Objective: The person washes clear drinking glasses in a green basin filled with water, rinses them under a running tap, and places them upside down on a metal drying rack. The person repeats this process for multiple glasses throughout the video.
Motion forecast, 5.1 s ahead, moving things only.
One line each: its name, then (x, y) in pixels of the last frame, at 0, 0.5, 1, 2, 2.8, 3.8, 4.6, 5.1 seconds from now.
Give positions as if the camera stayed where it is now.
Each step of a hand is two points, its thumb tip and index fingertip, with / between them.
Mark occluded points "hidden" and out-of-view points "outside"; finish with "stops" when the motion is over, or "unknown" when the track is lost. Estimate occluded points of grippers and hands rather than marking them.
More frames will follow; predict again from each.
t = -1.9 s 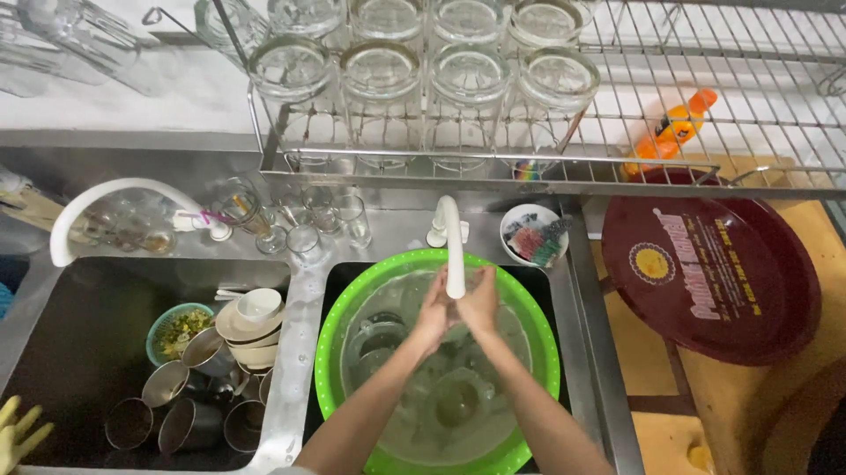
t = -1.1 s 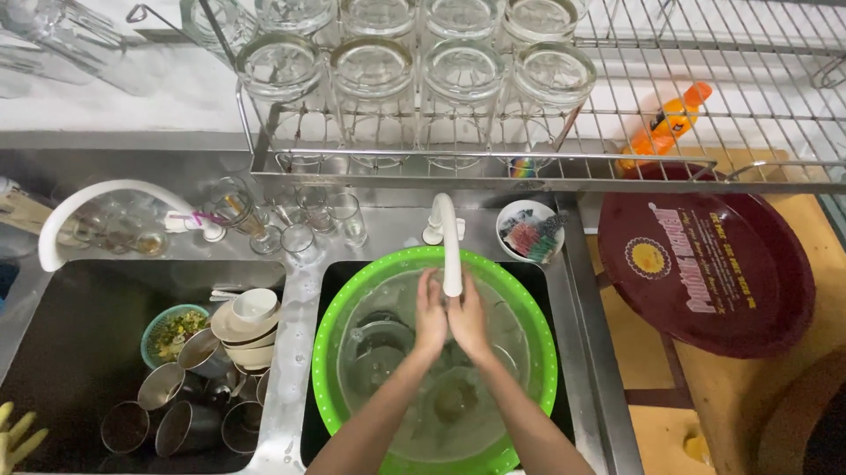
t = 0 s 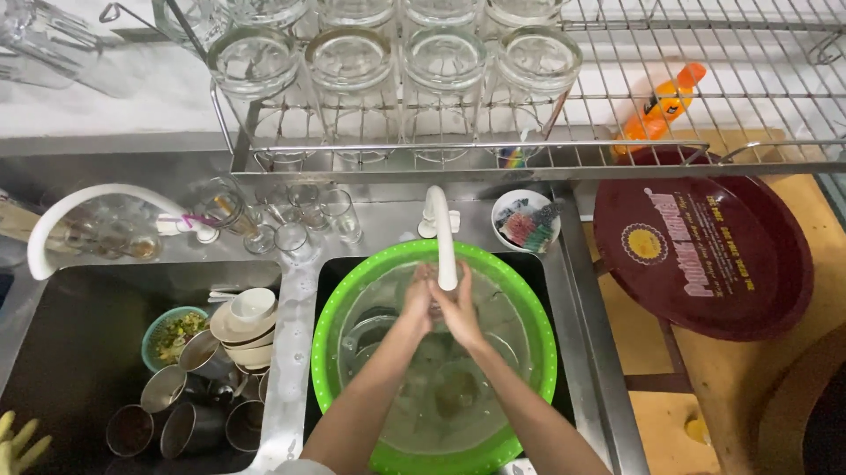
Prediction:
clear drinking glass: (438, 305) (443, 316) (459, 299) (472, 291) (476, 294) (468, 298) (471, 288) (462, 293)
left hand: (432, 268)/(436, 273) (424, 263)/(424, 267) (456, 285)/(452, 286) (441, 309)/(464, 297) (481, 318)/(487, 296) (460, 306)/(456, 303) (465, 317)/(466, 300) (459, 285)/(460, 288)
right hand: (434, 282)/(460, 260) (455, 275)/(450, 284) (478, 268)/(464, 284) (462, 263)/(464, 277) (470, 261)/(470, 273) (461, 267)/(465, 285) (465, 262)/(469, 273) (456, 270)/(457, 271)

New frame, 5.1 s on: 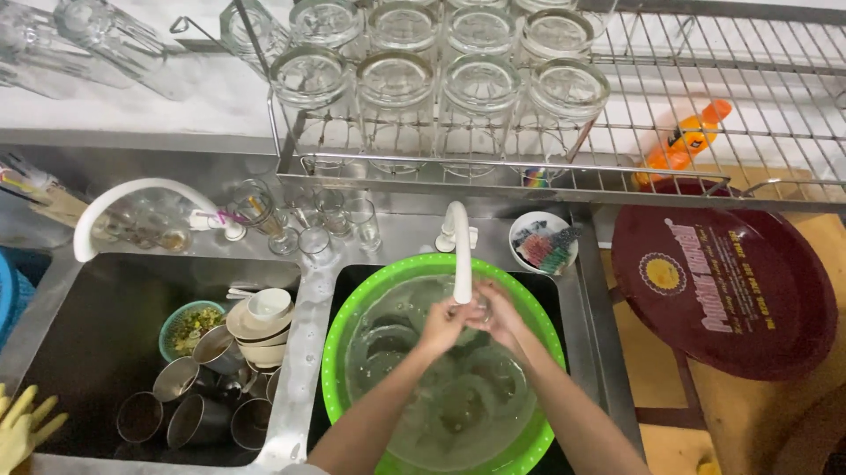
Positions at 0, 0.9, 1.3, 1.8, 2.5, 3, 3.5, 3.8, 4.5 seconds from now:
clear drinking glass: (476, 309) (479, 306) (472, 310) (459, 307) (478, 318) (474, 312) (473, 317) (456, 317) (458, 320)
left hand: (474, 300)/(474, 304) (464, 285)/(462, 284) (464, 279)/(461, 265) (448, 281)/(452, 269) (457, 283)/(452, 272) (472, 294)/(456, 265) (448, 272)/(457, 273) (459, 275)/(459, 284) (446, 277)/(455, 293)
right hand: (472, 285)/(473, 286) (496, 270)/(486, 273) (472, 272)/(484, 259) (455, 287)/(470, 267) (493, 268)/(472, 281) (484, 267)/(475, 279) (485, 277)/(483, 288) (469, 286)/(472, 288) (470, 287)/(467, 298)

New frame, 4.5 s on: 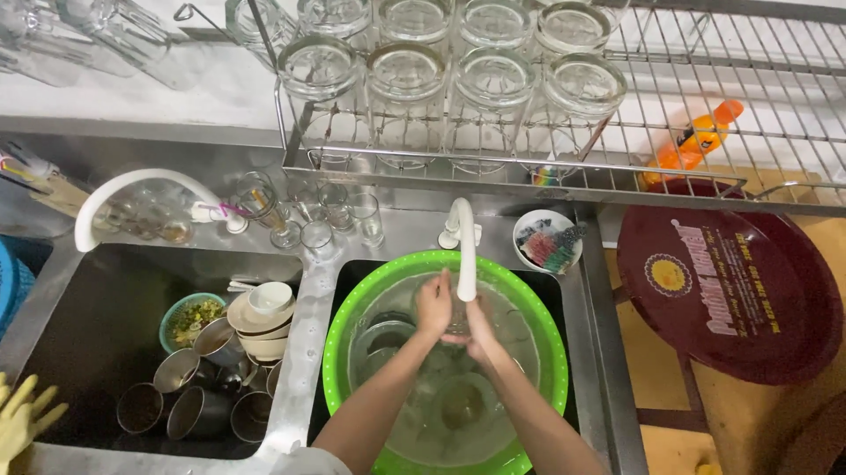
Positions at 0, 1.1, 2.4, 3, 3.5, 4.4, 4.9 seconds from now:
clear drinking glass: (457, 317) (448, 308) (476, 320) (482, 309) (487, 313) (469, 297) (472, 308)
left hand: (446, 273)/(455, 289) (442, 268)/(435, 274) (497, 343)/(486, 334) (493, 314)/(493, 303) (450, 320)/(479, 321) (448, 272)/(452, 270) (401, 312)/(408, 308)
right hand: (471, 283)/(467, 294) (460, 297)/(459, 290) (478, 284)/(479, 297) (491, 281)/(492, 283) (491, 287)/(480, 301) (479, 271)/(471, 288) (450, 332)/(484, 291)

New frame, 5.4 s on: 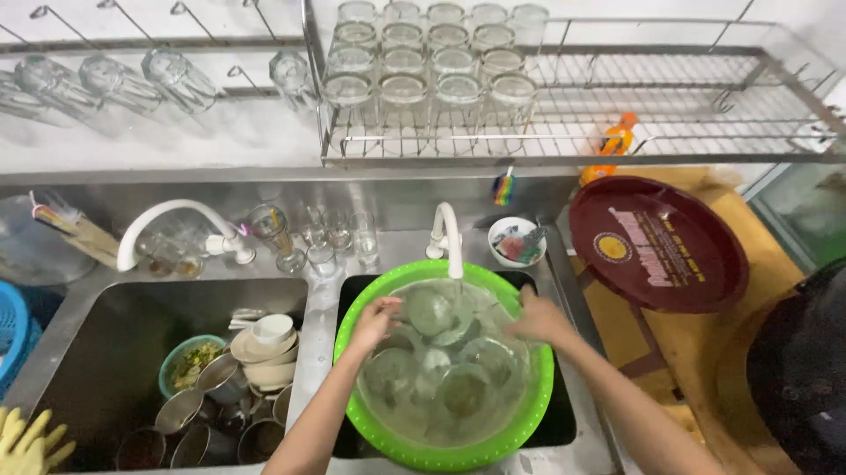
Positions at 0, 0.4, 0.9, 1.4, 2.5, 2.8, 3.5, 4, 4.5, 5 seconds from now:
clear drinking glass: (502, 314) (622, 102) (556, 40) (539, 46) stops
clear drinking glass: (322, 260) (322, 260) (322, 260) (322, 260) (322, 260) (322, 261) (443, 289) (464, 303) (463, 306) (455, 310)
left hand: (395, 304)/(401, 301) (349, 258)/(356, 254) (307, 214)/(314, 209) (300, 195)/(309, 189) (315, 250)/(316, 244) (332, 262)/(327, 256) (434, 259)/(435, 251) (460, 273)/(448, 253) (460, 269)/(444, 256) (443, 266)/(445, 262)
right hand: (496, 338)/(520, 296) (589, 131)/(642, 81) (533, 73)/(565, 21) (528, 71)/(539, 17) (467, 289)/(467, 289) (444, 281)/(438, 289) (452, 251)/(454, 266) (478, 253)/(478, 265) (476, 254)/(475, 266) (463, 265)/(469, 263)

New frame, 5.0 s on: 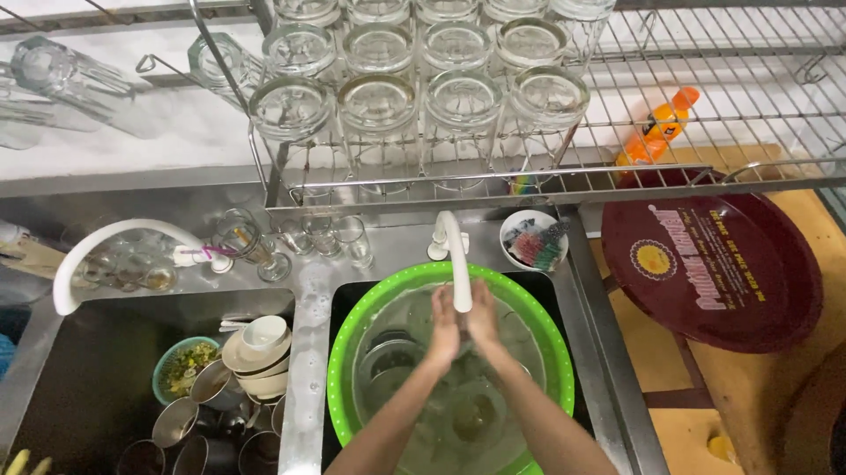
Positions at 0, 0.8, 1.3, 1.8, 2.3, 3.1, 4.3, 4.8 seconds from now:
clear drinking glass: (463, 325) (460, 329) (471, 322) (475, 323) (471, 325) (473, 324) (476, 311) (472, 324)
left hand: (448, 295)/(450, 285) (456, 299)/(434, 286) (469, 305)/(454, 281) (480, 306)/(460, 279) (463, 301)/(455, 281) (487, 299)/(460, 282) (480, 308)/(481, 294) (457, 295)/(456, 286)
right hand: (472, 286)/(479, 279) (472, 289)/(465, 303) (443, 297)/(466, 290) (483, 279)/(487, 281) (489, 285)/(486, 289) (479, 287)/(459, 304) (478, 288)/(472, 294) (474, 289)/(462, 309)

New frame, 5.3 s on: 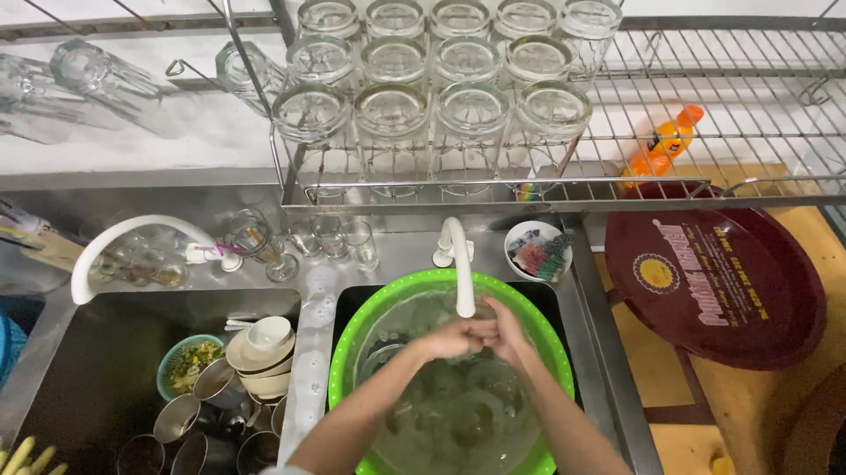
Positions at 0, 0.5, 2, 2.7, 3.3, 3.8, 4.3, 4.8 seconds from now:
clear drinking glass: (485, 325) (491, 317) (475, 322) (489, 327) (491, 330) (495, 329) (491, 325) (486, 346)
left hand: (482, 332)/(493, 324) (500, 344)/(502, 313) (484, 332)/(481, 329) (499, 341)/(502, 323) (490, 323)/(495, 327) (493, 364)/(494, 339) (495, 336)/(484, 346) (479, 356)/(479, 350)
right hand: (483, 289)/(476, 308) (481, 287)/(486, 297) (483, 290)/(473, 297) (493, 294)/(483, 293) (487, 291)/(489, 293) (484, 294)/(481, 310) (491, 304)/(484, 307) (481, 323)/(481, 349)

